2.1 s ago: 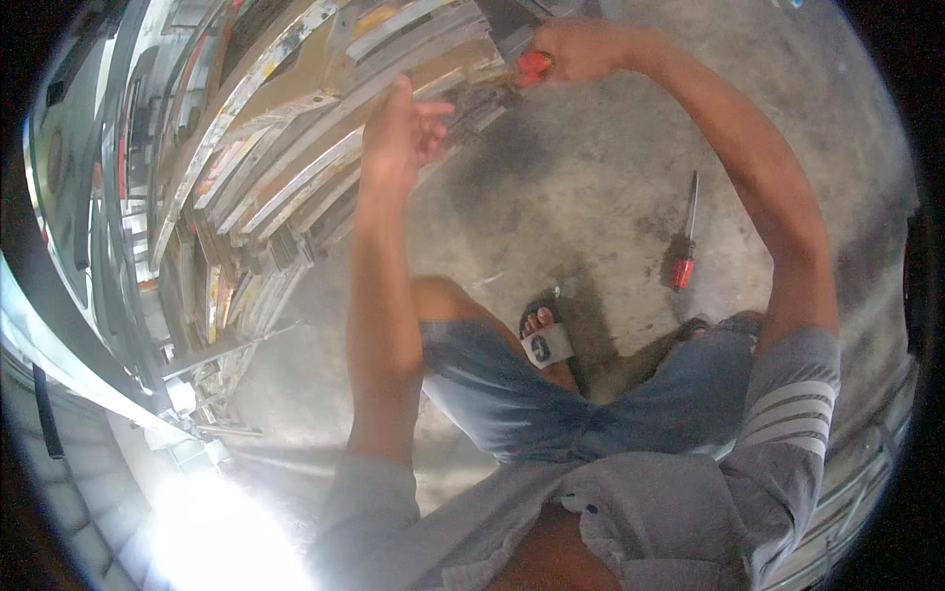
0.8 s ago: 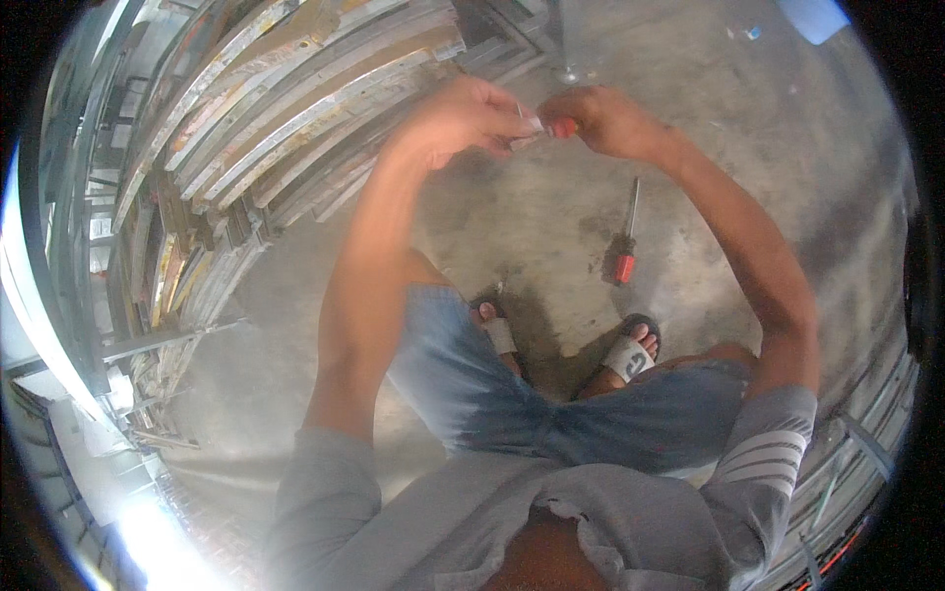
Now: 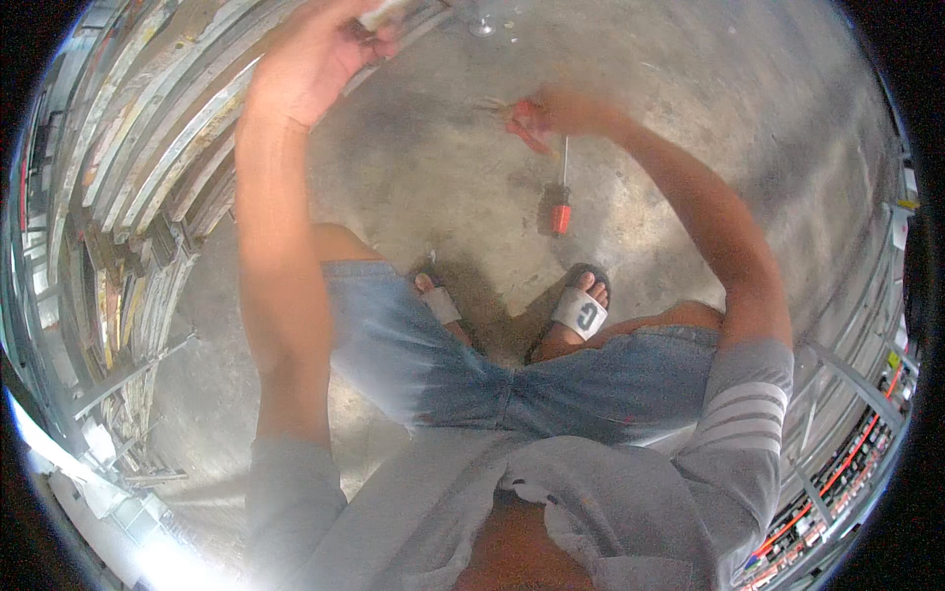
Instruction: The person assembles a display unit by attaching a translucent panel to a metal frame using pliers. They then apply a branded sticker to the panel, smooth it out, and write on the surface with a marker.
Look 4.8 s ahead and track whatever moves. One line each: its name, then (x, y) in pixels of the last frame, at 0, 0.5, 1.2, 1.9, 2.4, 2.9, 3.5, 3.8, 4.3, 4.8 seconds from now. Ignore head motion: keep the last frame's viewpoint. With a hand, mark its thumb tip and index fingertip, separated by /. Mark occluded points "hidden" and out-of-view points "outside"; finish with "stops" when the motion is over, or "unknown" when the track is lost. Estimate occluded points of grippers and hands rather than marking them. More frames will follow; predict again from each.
red and yellow pliers: (521, 120) (568, 164) (591, 262) (696, 485) (851, 363) hidden hidden hidden hidden hidden
small white corner bracket: (381, 15) (427, 27) (572, 228) hidden hidden hidden hidden hidden hidden hidden
left hand: outside outside (577, 260)/(587, 220) unknown
right hand: (536, 122)/(524, 116) (558, 188)/(566, 179) (585, 276)/(584, 263) (670, 519)/(671, 497) (852, 378)/(837, 374) unknown

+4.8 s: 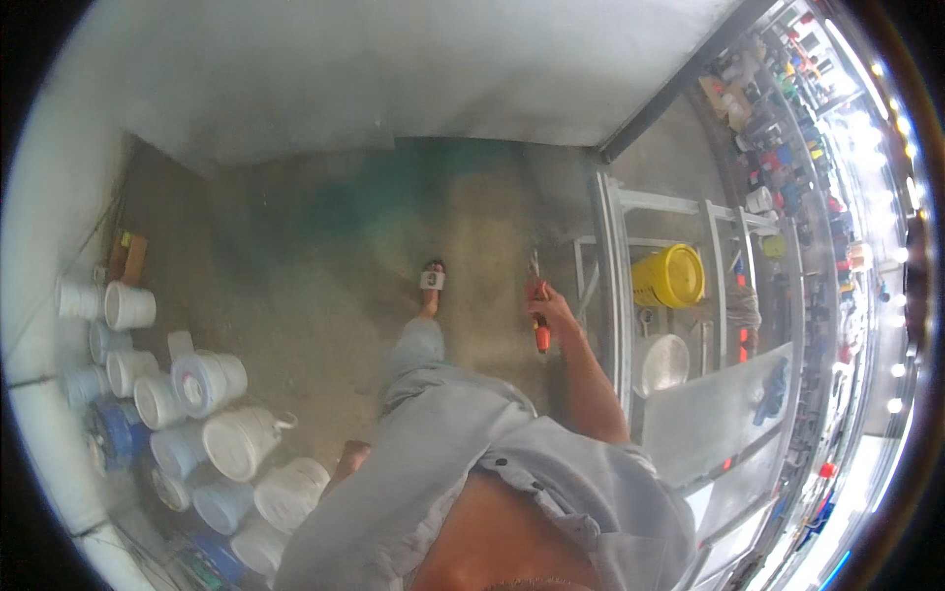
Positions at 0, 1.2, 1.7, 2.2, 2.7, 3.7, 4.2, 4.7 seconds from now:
red and yellow pliers: (539, 288) (644, 168) (697, 167) (772, 174) (781, 234) (780, 387) (759, 399) (759, 390)
red-handled screwdriver: (542, 328) (634, 155) (697, 161) (767, 172) (778, 216) (789, 364) (769, 377) (776, 393)
small white corner bracket: hidden (634, 103) (696, 139) hidden hidden hidden hidden hidden
left hand: (367, 443)/(366, 439) (636, 107)/(638, 111) (697, 137)/(696, 143) (675, 129)/(672, 130) (749, 151)/(748, 152) (790, 294)/(789, 295) (792, 396)/(789, 399) (778, 432)/(776, 433)
right hand: (525, 307)/(527, 292) (643, 160)/(642, 166) (698, 162)/(697, 167) (769, 168)/(769, 172) (781, 225)/(779, 230) (782, 383)/(777, 387) (761, 396)/(755, 397) (759, 391)/(759, 388)

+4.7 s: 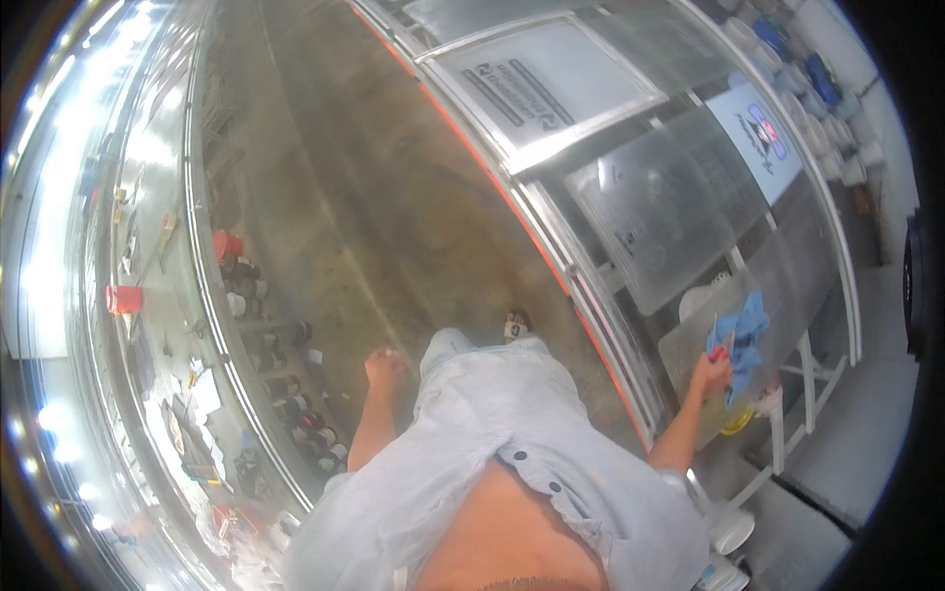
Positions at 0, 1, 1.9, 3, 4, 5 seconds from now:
red and yellow pliers: (719, 355) (475, 177) (475, 132) (602, 231) hidden (582, 182)
red-handled screwdriver: (699, 375) (706, 344) stops
small white corner bracket: hidden (409, 90) (411, 65) (396, 67) (384, 85) (380, 75)
clear sheet with black logo print: (517, 93) (517, 93) (517, 93) (517, 93) (521, 92) (696, 179)
left hand: (395, 349)/(394, 346) (412, 97)/(413, 87) (411, 70)/(414, 61) (399, 71)/(397, 67) (387, 86)/(383, 83) (382, 76)/(379, 73)
right hand: (711, 356)/(723, 356) (476, 186)/(495, 186) (471, 142)/(491, 145) (605, 225)/(610, 243) (555, 132)/(577, 120) (676, 211)/(689, 228)

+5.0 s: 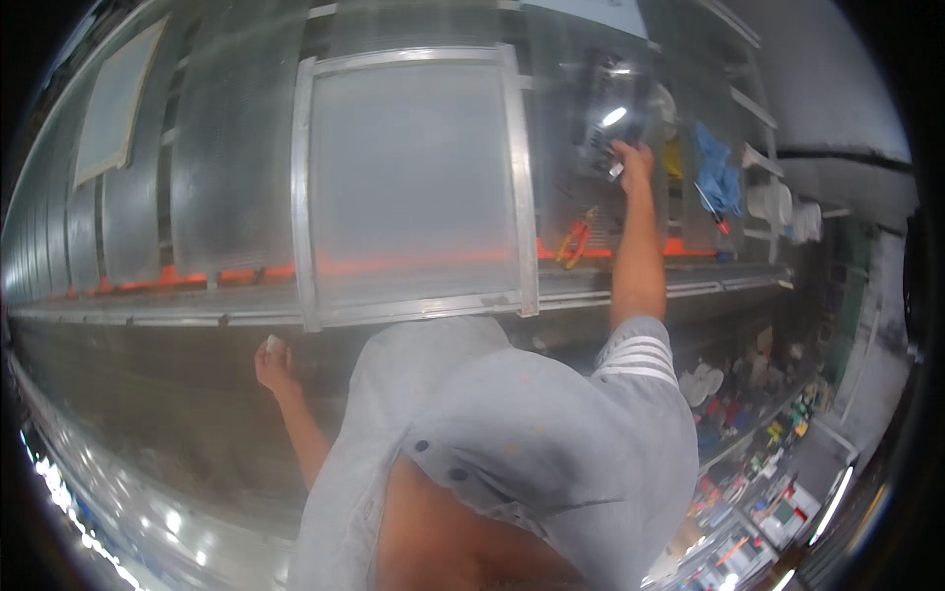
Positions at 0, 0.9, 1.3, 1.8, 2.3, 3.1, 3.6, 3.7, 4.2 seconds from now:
small white corner bracket: (273, 344) (266, 317) (125, 235) (83, 109) (99, 42) (111, 47) (126, 31) (126, 16) hidden
metal frame with translucent panel: (413, 177) (395, 183) (386, 89) outside outside outside outside outside outside
clear sheet with black logo print: (616, 112) (609, 136) stops
left hand: (279, 346)/(267, 343) (273, 322)/(262, 310) (137, 237)/(123, 222) (103, 105)/(70, 100) (94, 62)/(101, 38) (110, 61)/(105, 28) (111, 54)/(123, 15) (114, 41)/(120, 3) unknown
right hand: (609, 142)/(621, 136) (535, 261)/(551, 224) (724, 136)/(658, 87) (680, 12)/(660, 11) (683, 13)/(662, 15) (681, 2)/(657, 3) outside outside (632, 121)/(622, 126)

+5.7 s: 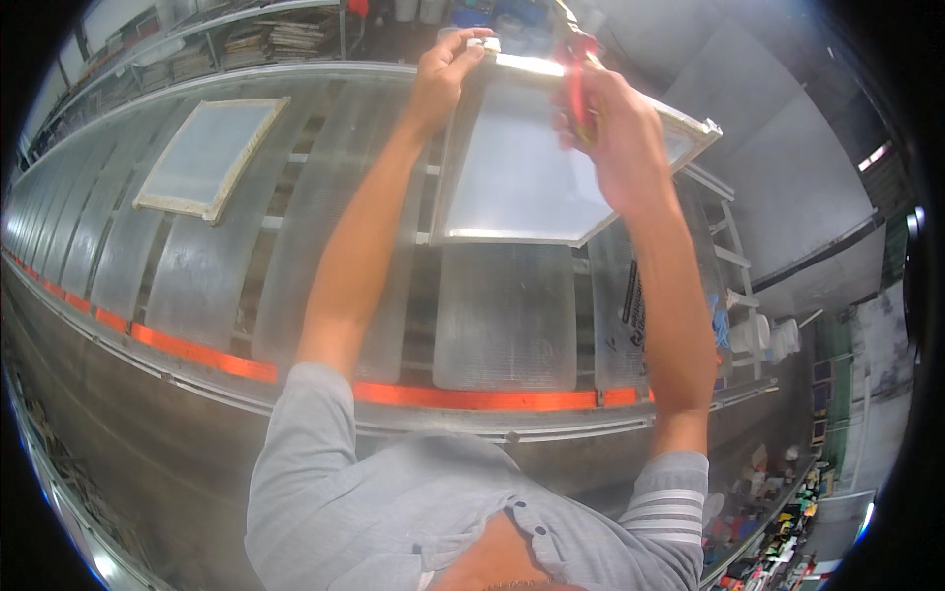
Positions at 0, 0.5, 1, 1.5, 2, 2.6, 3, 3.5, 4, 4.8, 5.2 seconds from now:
red and yellow pliers: (577, 71) (545, 52) (536, 58) (516, 70) (496, 65) (535, 15) (569, 30) (505, 68) (531, 24) (656, 143) (597, 210)
small white corner bracket: (486, 44) (492, 49) (493, 52) (488, 52) (493, 53) (498, 54) (496, 57) (500, 57) (496, 54) (537, 55) (508, 108)
metal frame with translucent panel: (543, 160) (546, 161) (545, 161) (541, 164) (531, 169) (538, 160) (542, 162) (539, 161) (535, 160) (586, 158) (621, 185)
left hand: (481, 46)/(491, 35) (480, 46)/(482, 43) (480, 48)/(482, 43) (481, 53)/(479, 47) (491, 74)/(485, 57) (497, 79)/(490, 61) (494, 81)/(487, 63) (495, 80)/(489, 63) (496, 78)/(489, 62) (552, 108)/(537, 97) (540, 156)/(524, 119)
right hand: (595, 68)/(571, 78) (558, 27)/(537, 49) (546, 47)/(532, 62) (545, 48)/(527, 73) (520, 38)/(511, 62) outside (581, 19)/(568, 28) (530, 39)/(524, 57) outside/(548, 10) (671, 182)/(636, 154) (609, 255)/(599, 205)

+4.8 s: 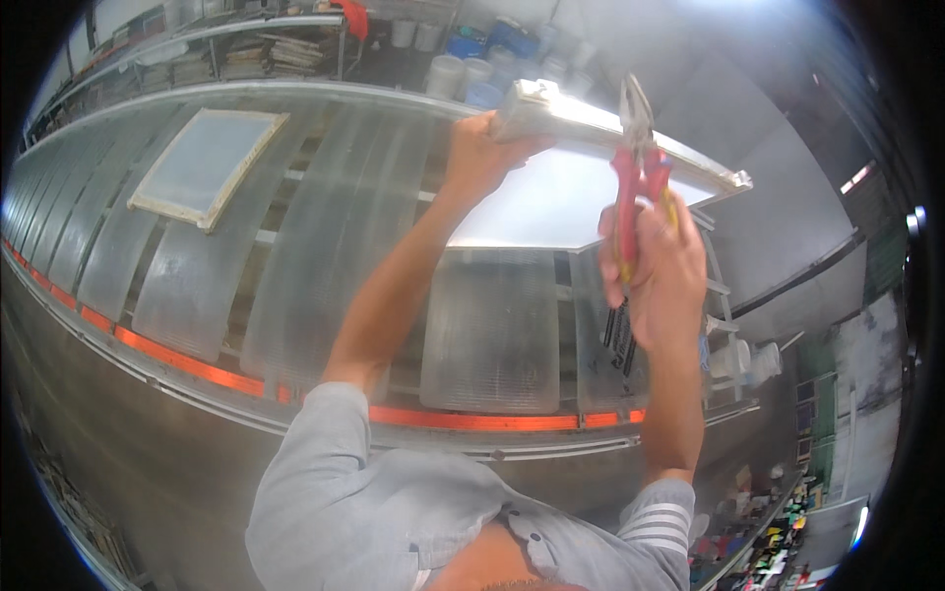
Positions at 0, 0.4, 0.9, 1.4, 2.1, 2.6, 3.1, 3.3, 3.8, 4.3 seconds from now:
red and yellow pliers: (639, 174) (585, 219) (749, 289) (797, 421) (782, 402) (653, 262) (814, 397) (588, 242) (765, 282) (657, 297)
small white corner bracket: (537, 93) (512, 141) (514, 170) (560, 152) (581, 168) (574, 196) (570, 174) (529, 162) (522, 152) (555, 161)
metal frame with translucent panel: (576, 189) (607, 212) (586, 214) (608, 213) (575, 213) (533, 208) (575, 201) (555, 199) (578, 200) (565, 208)
left hand: (548, 143)/(534, 132) (537, 185)/(525, 152) (531, 209)/(516, 172) (562, 198)/(548, 161) (562, 202)/(540, 172) (543, 215)/(517, 193) (552, 203)/(527, 179) (522, 200)/(504, 172) (527, 190)/(508, 160) (545, 197)/(527, 165)
right hand: (651, 207)/(621, 184) (600, 264)/(590, 226) (747, 327)/(729, 288) (754, 414)/(739, 331) (763, 361)/(728, 314) (668, 293)/(641, 277) (808, 420)/(824, 342) (623, 283)/(613, 260) (773, 312)/(730, 268) (619, 293)/(605, 245)

